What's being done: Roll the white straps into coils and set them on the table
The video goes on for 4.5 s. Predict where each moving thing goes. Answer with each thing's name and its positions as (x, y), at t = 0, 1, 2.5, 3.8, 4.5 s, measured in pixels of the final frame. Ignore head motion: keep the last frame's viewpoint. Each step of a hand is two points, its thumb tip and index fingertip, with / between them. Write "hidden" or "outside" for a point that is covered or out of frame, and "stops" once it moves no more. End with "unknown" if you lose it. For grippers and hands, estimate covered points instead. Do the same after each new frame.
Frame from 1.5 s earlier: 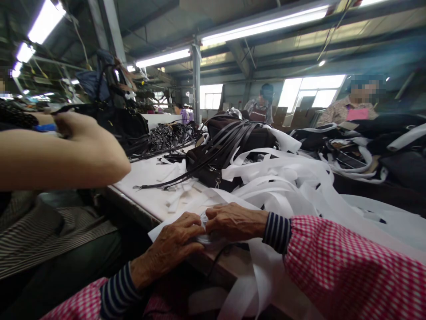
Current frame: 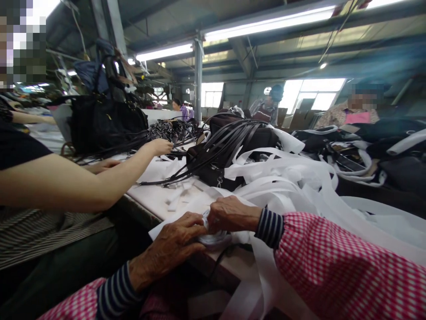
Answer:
left hand: (205, 245)/(211, 237) (201, 224)/(202, 228) (210, 227)/(216, 229) (212, 226)/(218, 220) (215, 229)/(213, 236)
right hand: (212, 228)/(214, 228) (220, 242)/(224, 239) (224, 238)/(220, 238) (225, 235)/(216, 232) (226, 231)/(222, 227)

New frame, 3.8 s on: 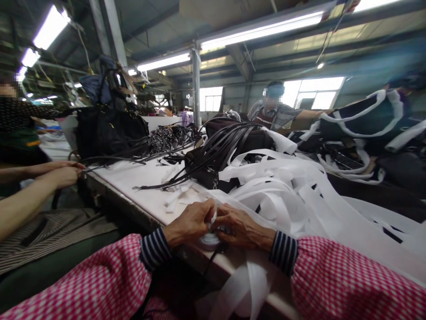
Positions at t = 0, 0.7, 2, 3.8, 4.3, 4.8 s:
coiled white-sleeved strap: (211, 235) (211, 231) (221, 224) outside hidden hidden
left hand: (206, 227)/(212, 221) (209, 230)/(208, 237) (230, 232)/(227, 210) unknown
right hand: (219, 235)/(211, 232) (220, 232)/(216, 227) (226, 215)/(224, 209) outside unknown

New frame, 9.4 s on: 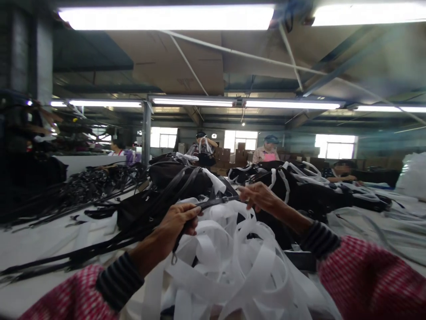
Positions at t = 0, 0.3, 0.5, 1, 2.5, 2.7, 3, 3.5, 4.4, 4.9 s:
black strap with metal clasps: (226, 199) (225, 224) (256, 221) (292, 228) (250, 227) (241, 226) (237, 228) (226, 192) (217, 200) (219, 202)
long white fabric sleeve strip: hidden hidden hidden (249, 241) (214, 255) (212, 256) (210, 251) (207, 250) (205, 258) (208, 258)
left hand: (206, 208)/(203, 216) (229, 216)/(223, 226) (226, 224)/(221, 235) (252, 238)/(246, 250) unknown
right hand: (239, 186)/(239, 197) (230, 195)/(224, 205) (246, 197)/(244, 200) (282, 193)/(281, 194) (231, 207)/(236, 206) (220, 216)/(228, 217) (215, 212)/(223, 218) (226, 148)/(222, 155) (224, 152)/(217, 160) (227, 150)/(221, 161)

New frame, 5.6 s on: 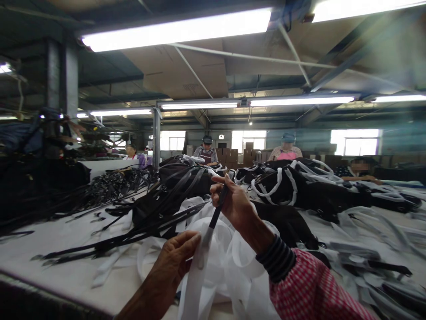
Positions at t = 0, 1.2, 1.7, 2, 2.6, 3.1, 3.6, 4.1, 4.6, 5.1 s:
black strap with metal clasps: (218, 208) (197, 233) (203, 230) (199, 229) (195, 227) (188, 231) (167, 200) (135, 156) (124, 157) (164, 252)
long white fabric sleeve strip: (198, 271) (169, 297) (168, 300) (164, 300) (161, 305) (147, 306) (106, 293) outside outside outside
left hand: (204, 236)/(205, 241) (182, 261)/(178, 276) (182, 260)/(180, 276) (181, 258)/(183, 273) (185, 273)/(190, 279) (178, 253)/(183, 266) (151, 217)/(152, 236) (98, 162)/(89, 189) (74, 164)/(69, 191) (100, 127)/(67, 143)
right hand: (225, 175)/(215, 179) (198, 220)/(199, 228) (198, 242)/(190, 243) (191, 250)/(186, 247) (184, 243)/(186, 241) (193, 208)/(189, 217) (177, 176)/(170, 188) (164, 131)/(142, 136) (166, 126)/(125, 133) (119, 71)/(80, 117)

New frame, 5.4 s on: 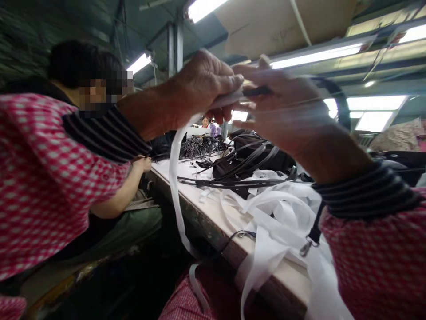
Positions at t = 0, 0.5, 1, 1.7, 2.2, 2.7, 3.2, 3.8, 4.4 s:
black strap with metal clasps: (326, 85) (230, 140) (262, 108) (259, 99) (290, 87) (292, 98) (270, 165) (281, 191) (269, 215)
long white fabric sleeve strip: (174, 187) (174, 201) (191, 191) (232, 170) (260, 158) (268, 163) (268, 177) (279, 196) (268, 219)
left hand: (244, 84)/(238, 108) (202, 147)/(196, 165) (237, 114)/(220, 137) (277, 88)/(263, 114) (325, 54)/(310, 80) (335, 65)/(315, 82) (300, 93)/(286, 84) (281, 125)/(276, 115) (249, 183)/(238, 191)
right hand: (259, 62)/(237, 81) (263, 98)/(245, 109) (266, 67)/(241, 98) (275, 67)/(245, 100) (308, 47)/(289, 86) (314, 57)/(281, 76) (279, 128)/(260, 145) (276, 130)/(267, 152) (249, 179)/(248, 168)

